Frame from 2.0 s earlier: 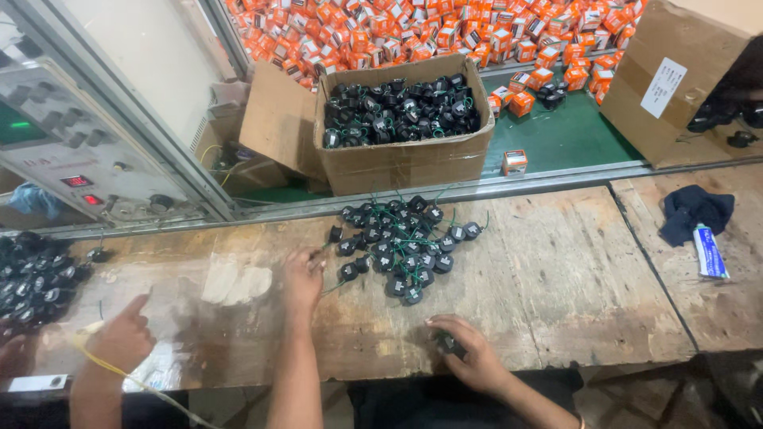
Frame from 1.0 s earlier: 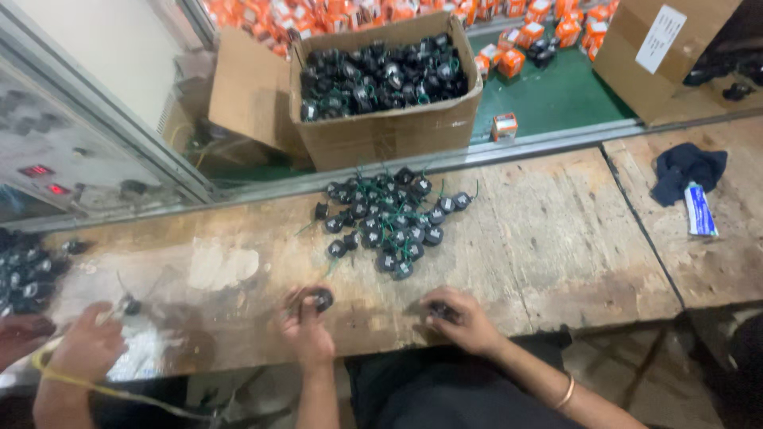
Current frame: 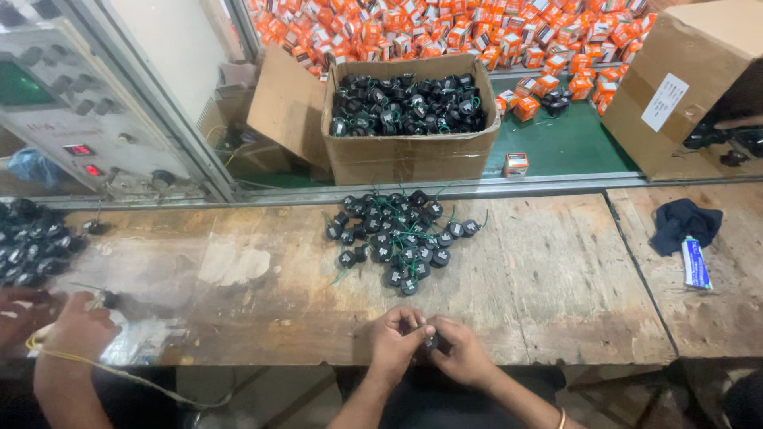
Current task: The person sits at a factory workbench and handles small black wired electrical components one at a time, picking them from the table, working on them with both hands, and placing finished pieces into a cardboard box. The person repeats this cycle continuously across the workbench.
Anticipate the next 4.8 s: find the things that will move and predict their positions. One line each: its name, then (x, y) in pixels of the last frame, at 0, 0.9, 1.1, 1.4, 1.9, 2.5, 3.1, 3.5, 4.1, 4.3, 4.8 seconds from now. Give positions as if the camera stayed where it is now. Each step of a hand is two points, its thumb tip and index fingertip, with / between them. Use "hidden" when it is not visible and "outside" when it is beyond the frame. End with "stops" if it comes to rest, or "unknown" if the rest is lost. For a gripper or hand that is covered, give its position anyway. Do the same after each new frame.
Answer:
black round component with green wire: (432, 338) (446, 325) (448, 324) (444, 329) (446, 330) (448, 317) hidden hidden hidden hidden hidden
black round component with green wire: (347, 259) (347, 259) (347, 259) (349, 263) (348, 274) (364, 284) (436, 329) (432, 343) (450, 273) (456, 131) hidden
left hand: (431, 329)/(418, 325) (352, 269)/(349, 261) (354, 274)/(349, 266) (347, 270)/(340, 261) (336, 271)/(326, 255) (350, 279)/(351, 271) (425, 315)/(431, 307) (431, 337)/(423, 332) (389, 299)/(383, 290) (391, 300)/(385, 289) (393, 295)/(379, 273)
right hand: (430, 346)/(425, 330) (432, 337)/(433, 301) (435, 331)/(430, 301) (432, 332)/(426, 323) (431, 333)/(429, 321) (433, 331)/(431, 302) (425, 341)/(426, 314) (424, 350)/(423, 332) (426, 278)/(438, 267) (429, 146)/(445, 112) (444, 188)/(443, 171)

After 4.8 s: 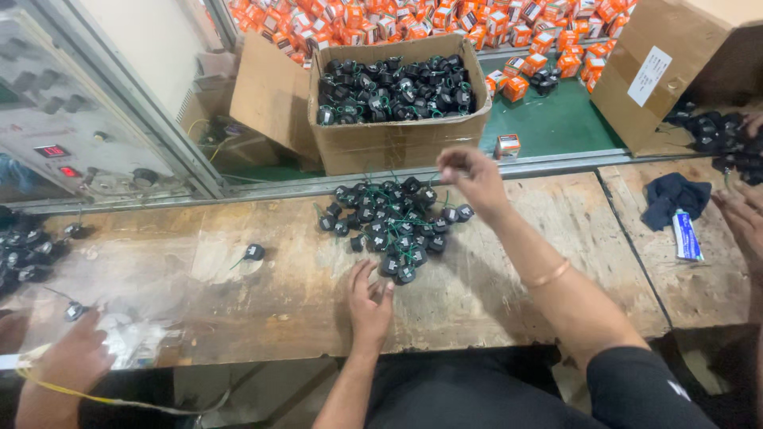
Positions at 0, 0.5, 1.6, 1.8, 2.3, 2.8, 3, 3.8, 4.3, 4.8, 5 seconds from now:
black round component with green wire: (390, 265) (396, 268) (434, 314) (442, 315) (443, 321) (443, 319) (428, 328) hidden hidden hidden hidden
black round component with green wire: (356, 243) (356, 243) (356, 243) (356, 243) (356, 243) (369, 262) (367, 255) (439, 310) stops
black round component with green wire: hidden hidden hidden hidden hidden hidden hidden (345, 273) (345, 273) (345, 273) (309, 327)
left hand: (392, 284)/(377, 263) (413, 288)/(399, 273) (426, 298)/(431, 292) (432, 303)/(437, 297) (433, 311)/(424, 304) (379, 270)/(369, 256) (378, 268)/(361, 245) (403, 302)/(405, 299) (422, 326)/(422, 315) (366, 320)/(352, 312) (328, 321)/(308, 304)
right hand: (440, 174)/(438, 156) (435, 327)/(427, 307) (433, 329)/(429, 292) (434, 330)/(428, 302) (434, 330)/(438, 308) (430, 327)/(427, 302) (418, 335)/(411, 313) (427, 324)/(423, 292) (427, 329)/(420, 304) stops

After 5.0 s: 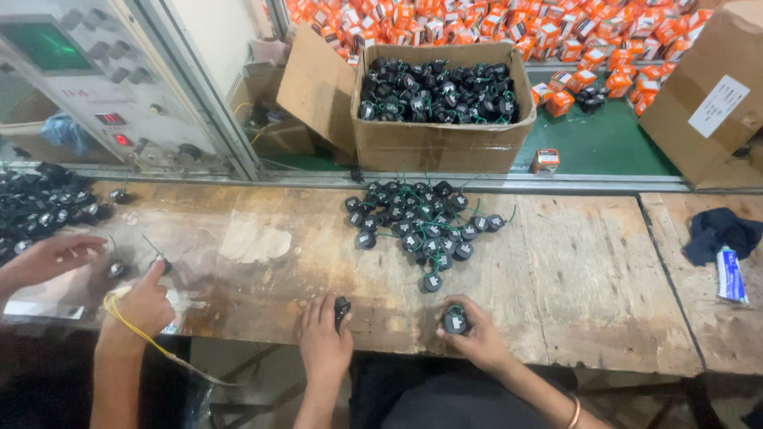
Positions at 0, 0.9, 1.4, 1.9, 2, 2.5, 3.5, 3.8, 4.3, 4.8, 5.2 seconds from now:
black round component with green wire: (454, 319) (469, 312) hidden hidden hidden hidden hidden hidden hidden hidden hidden
black round component with green wire: (341, 310) (418, 328) (468, 339) (469, 324) (460, 331) (469, 335) (470, 335) (491, 310) (502, 120) hidden hidden
left hand: (347, 312)/(330, 292) (350, 304)/(361, 297) (451, 308)/(460, 303) (449, 326)/(442, 319) (450, 324)/(438, 320) (424, 284)/(404, 262) (394, 289)/(367, 285) (385, 285)/(348, 267) (382, 285)/(359, 259) (374, 280)/(349, 257) (376, 248)/(341, 223)
right hand: (441, 332)/(443, 308) (451, 317)/(448, 301) (437, 335)/(438, 304) (440, 336)/(439, 313) (439, 341)/(439, 317) (437, 338)/(451, 323) (438, 337)/(448, 324) (453, 320)/(464, 311) (472, 137)/(486, 102) (474, 170)/(475, 136) (454, 339)/(440, 310)

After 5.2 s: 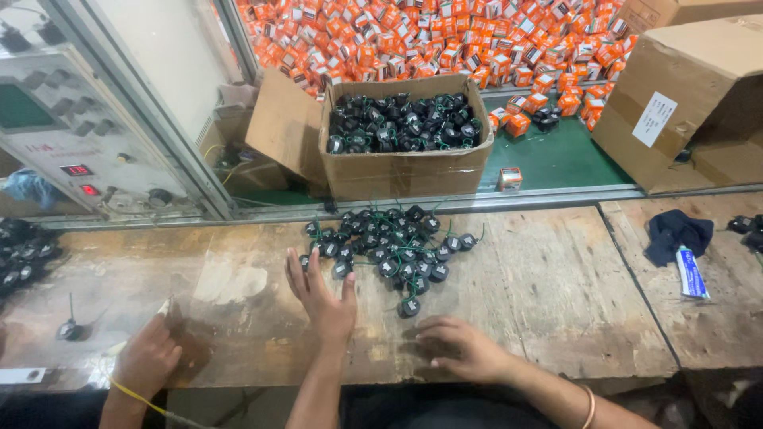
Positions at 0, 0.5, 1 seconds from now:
left hand: (351, 278)/(314, 256) (329, 307)/(289, 285) (331, 217)/(288, 193)
right hand: (435, 363)/(418, 335) (434, 381)/(419, 350) (429, 372)/(420, 347)

